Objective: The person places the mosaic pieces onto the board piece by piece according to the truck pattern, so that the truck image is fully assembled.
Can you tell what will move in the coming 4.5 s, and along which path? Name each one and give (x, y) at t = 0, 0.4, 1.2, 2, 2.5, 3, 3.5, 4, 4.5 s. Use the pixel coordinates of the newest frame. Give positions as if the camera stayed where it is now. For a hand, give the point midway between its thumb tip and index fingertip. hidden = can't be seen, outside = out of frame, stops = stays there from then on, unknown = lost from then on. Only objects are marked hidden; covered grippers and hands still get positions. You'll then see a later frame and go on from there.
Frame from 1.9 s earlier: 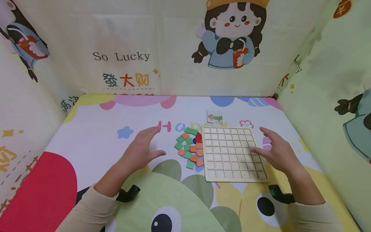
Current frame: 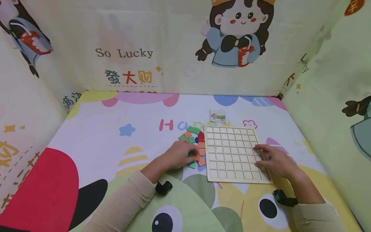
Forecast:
orange square tile: (197, 157) (197, 157) (198, 156) (202, 156) (206, 156) (210, 156) (212, 157) stops
left hand: (197, 160) (198, 159) (199, 158) (203, 158) (207, 157) (211, 157) (212, 157) stops

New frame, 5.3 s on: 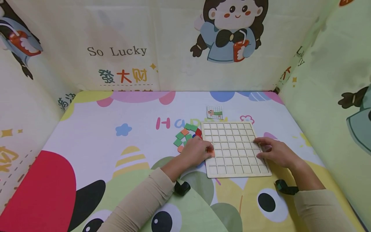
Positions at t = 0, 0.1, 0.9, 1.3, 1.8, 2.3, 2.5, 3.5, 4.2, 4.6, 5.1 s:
orange square tile: hidden hidden (193, 144) (193, 144) (193, 144) (193, 144) (194, 144) (194, 144) (204, 149) (211, 151) (217, 153)
left hand: (213, 155) (213, 155) (196, 145) (190, 144) (191, 145) (192, 145) (193, 145) (193, 145) (204, 149) (211, 152) (216, 153)

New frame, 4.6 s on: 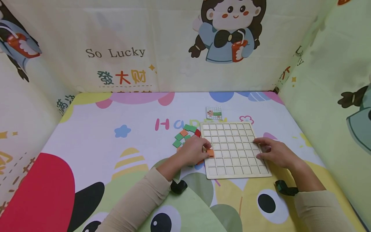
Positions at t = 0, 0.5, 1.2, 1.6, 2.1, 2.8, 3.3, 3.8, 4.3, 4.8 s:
orange square tile: (210, 152) (216, 154) stops
left hand: (210, 152) (216, 154) (218, 154) (219, 154) (219, 154) (214, 149) (204, 146) (198, 145) stops

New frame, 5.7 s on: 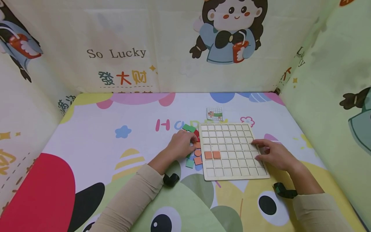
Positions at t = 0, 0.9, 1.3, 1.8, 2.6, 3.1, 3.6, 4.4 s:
orange square tile: (197, 145) (204, 148) (216, 153) (221, 154) stops
left hand: (196, 145) (204, 148) (216, 153) (222, 154) (223, 155) (222, 155) (221, 154) (194, 141)

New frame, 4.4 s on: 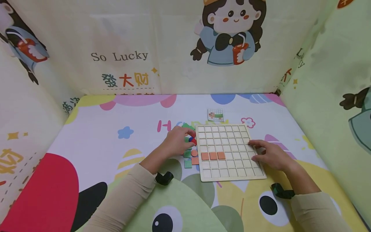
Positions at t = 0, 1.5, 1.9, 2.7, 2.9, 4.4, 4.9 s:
left hand: (195, 141) (186, 147) (192, 156) (195, 162) (195, 162) (194, 162) (198, 156)

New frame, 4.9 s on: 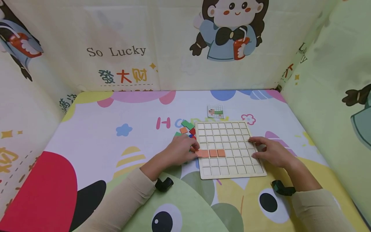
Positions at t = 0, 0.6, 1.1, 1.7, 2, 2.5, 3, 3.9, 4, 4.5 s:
orange square tile: (199, 153) (213, 147) (219, 146) stops
left hand: (198, 154) (214, 147) (219, 145) (220, 145) (220, 145) (220, 145) (215, 143) (187, 131) (186, 131) (183, 130)

